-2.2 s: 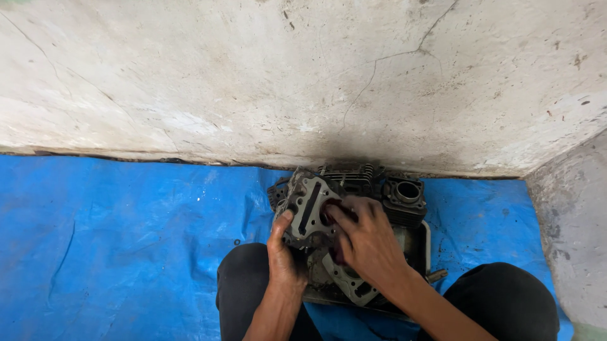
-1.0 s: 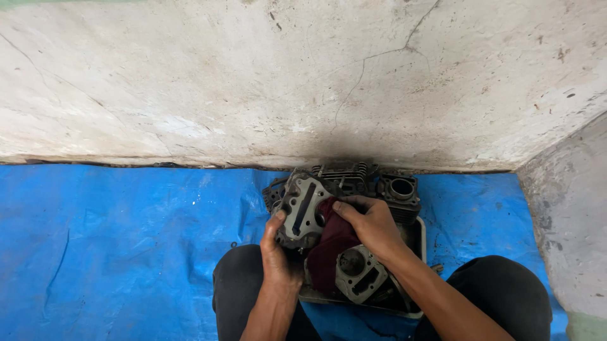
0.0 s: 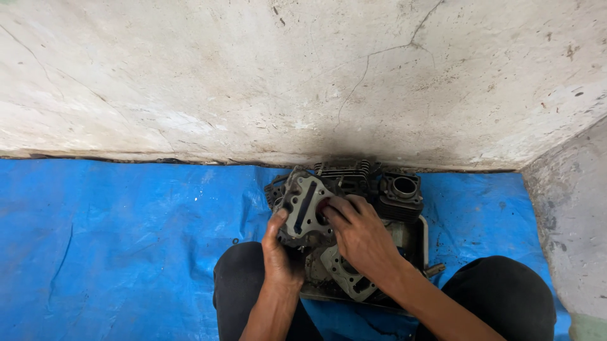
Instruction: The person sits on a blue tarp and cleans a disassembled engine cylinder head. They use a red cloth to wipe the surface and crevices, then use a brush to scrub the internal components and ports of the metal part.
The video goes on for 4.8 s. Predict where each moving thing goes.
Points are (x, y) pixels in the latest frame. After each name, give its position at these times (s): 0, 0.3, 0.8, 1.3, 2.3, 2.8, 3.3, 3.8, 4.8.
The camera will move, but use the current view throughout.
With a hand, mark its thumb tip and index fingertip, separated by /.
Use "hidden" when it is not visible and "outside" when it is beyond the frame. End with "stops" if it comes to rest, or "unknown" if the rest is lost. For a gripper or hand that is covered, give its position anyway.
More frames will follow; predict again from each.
dark red cloth: (325, 210) (333, 216) (337, 244) (337, 239) (343, 235) (321, 217) (322, 228) (321, 223) (302, 240)
left hand: (281, 214)/(298, 202) (286, 217)/(304, 204) (291, 214)/(303, 205) (296, 218)/(295, 200) (275, 211)/(290, 202) (275, 214)/(292, 201) (273, 213)/(292, 200) (271, 210)/(294, 200) (276, 208)/(301, 200)
right hand: (337, 229)/(327, 207) (329, 223)/(331, 207) (330, 212)/(336, 202) (332, 206)/(341, 200) (355, 205)/(345, 197) (335, 238)/(327, 214) (339, 241)/(323, 220) (337, 238)/(324, 224) (324, 245)/(306, 234)

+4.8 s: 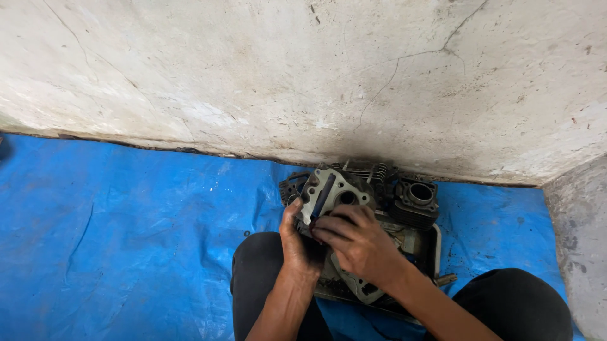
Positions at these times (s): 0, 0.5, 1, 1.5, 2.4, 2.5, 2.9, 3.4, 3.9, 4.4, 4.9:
grey metal engine cylinder head: (332, 201) (332, 203) (340, 204) (339, 206) (339, 215) (341, 214) (332, 210) (324, 205) (318, 202) (321, 204) (325, 205)
dark red cloth: (318, 237) (329, 232) (322, 237) (336, 237) (365, 237) (375, 241) (378, 238) (361, 192) (353, 239) (359, 244) (355, 241)
left hand: (294, 202)/(319, 197) (295, 204)/(320, 201) (306, 206)/(328, 204) (306, 209)/(323, 208) (317, 214)/(335, 207) (310, 211)/(329, 204) (299, 209)/(321, 200) (286, 207)/(310, 195) (281, 207)/(307, 193) (285, 206)/(308, 194) (296, 209)/(313, 197)
right hand: (339, 243)/(323, 231) (349, 238)/(330, 224) (337, 242)/(322, 231) (335, 231)/(323, 213) (360, 198)/(353, 180) (372, 197)/(367, 186) (372, 203)/(360, 187) (379, 207)/(365, 191) (361, 235)/(345, 217) (365, 229)/(347, 210) (353, 230)/(345, 218)

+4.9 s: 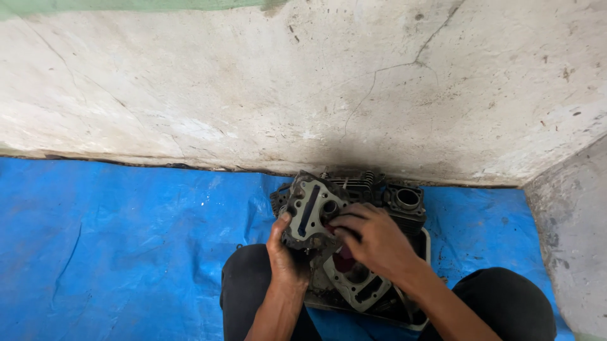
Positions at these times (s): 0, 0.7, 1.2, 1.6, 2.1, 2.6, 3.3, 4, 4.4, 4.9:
grey metal engine cylinder head: (313, 212) (319, 218) (319, 215) (319, 217) (320, 215) (323, 217) stops
dark red cloth: (343, 246) (326, 210) (328, 205) (340, 218) (341, 221) (342, 224) (333, 232) (325, 240) (327, 243) (319, 247)
left hand: (284, 217)/(302, 205) (300, 220)/(314, 210) stops
right hand: (340, 236)/(333, 224) (342, 221)/(329, 201) (333, 219)/(332, 200) (335, 216)/(336, 201) (329, 232)/(319, 223) (336, 214)/(336, 207) (333, 238)/(321, 229) (329, 246)/(324, 235) (332, 249)/(327, 242) (325, 249)/(314, 229)

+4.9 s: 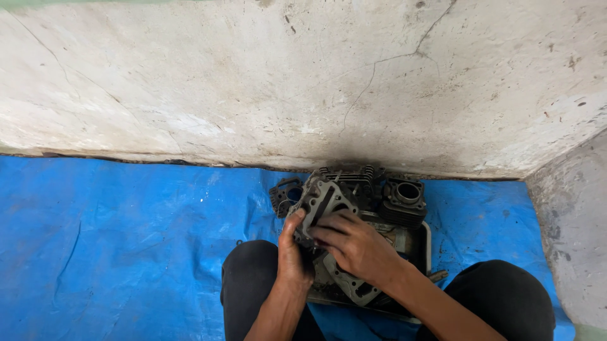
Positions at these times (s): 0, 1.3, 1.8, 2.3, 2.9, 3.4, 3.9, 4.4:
grey metal engine cylinder head: (324, 207) (323, 217) (326, 220) (326, 219) (326, 218) (325, 215) (324, 212) (319, 211)
dark red cloth: (320, 242) (354, 230) (353, 213) (349, 215) (352, 212) (342, 230) (350, 244) (338, 212)
right hand: (325, 244)/(314, 224) (336, 210)/(336, 200) (341, 206)/(343, 198) (339, 218)/(340, 209) (339, 221)/(337, 210) (327, 236)/(328, 228) (332, 243)/(330, 234) (362, 236)/(343, 222)

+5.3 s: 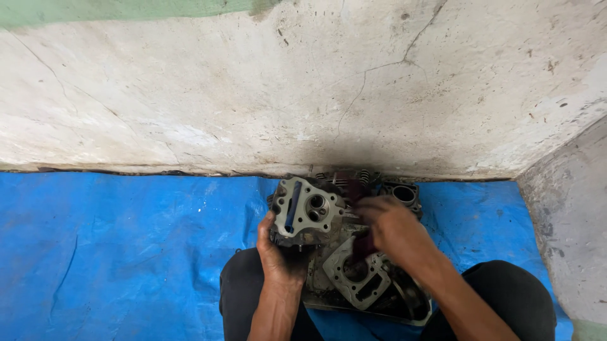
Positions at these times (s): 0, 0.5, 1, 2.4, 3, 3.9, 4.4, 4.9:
grey metal engine cylinder head: (305, 211) (309, 213) (304, 211) (301, 215) (308, 215) (324, 222) (327, 227) (323, 220)
dark red cloth: (361, 225) (373, 209) (384, 222) hidden (384, 243) stops
wooden-handled paintbrush: hidden hidden hidden hidden (376, 202) (412, 155) (408, 155) (409, 163)
left hand: (270, 214)/(289, 201) (271, 219)/(293, 206) (266, 218)/(284, 205) (264, 220)/(282, 208) (269, 220)/(289, 205) (290, 229)/(306, 214) (295, 232)/(308, 218) (291, 228)/(305, 217)
right hand: (370, 232)/(352, 218) (372, 196)/(367, 181) (375, 204)/(369, 195) (380, 244)/(381, 247) (385, 220)/(390, 220) (398, 168)/(397, 156) (395, 166)/(397, 153) (386, 176)/(394, 159)

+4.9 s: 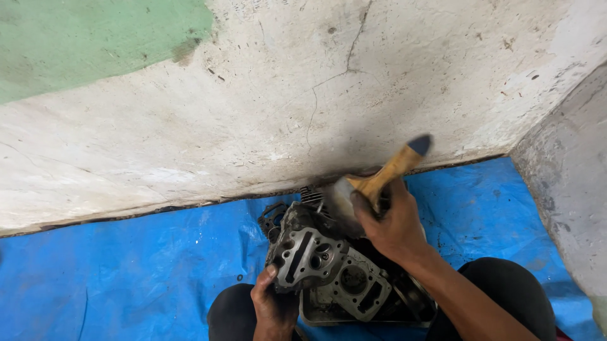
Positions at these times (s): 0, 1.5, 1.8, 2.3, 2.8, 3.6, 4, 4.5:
grey metal engine cylinder head: (306, 250) (279, 240) (281, 241) (283, 240) (289, 241) (334, 264) stops
wooden-handled paintbrush: (374, 185) (358, 197) (361, 199) (312, 271) (319, 265) (342, 209) (332, 220) (338, 213)
left hand: (271, 266)/(290, 248) (238, 260)/(265, 237) (239, 259)/(266, 235) (245, 255)/(268, 235) (255, 254)/(278, 237) (309, 259)/(329, 252) (306, 255)/(323, 246) (306, 255)/(324, 246)
right hand: (351, 203)/(359, 182) (346, 213)/(349, 193) (351, 220)/(354, 198) (322, 282)/(301, 274) (316, 284)/(299, 268) (330, 221)/(334, 202) (318, 228)/(315, 212) (325, 221)/(326, 205)

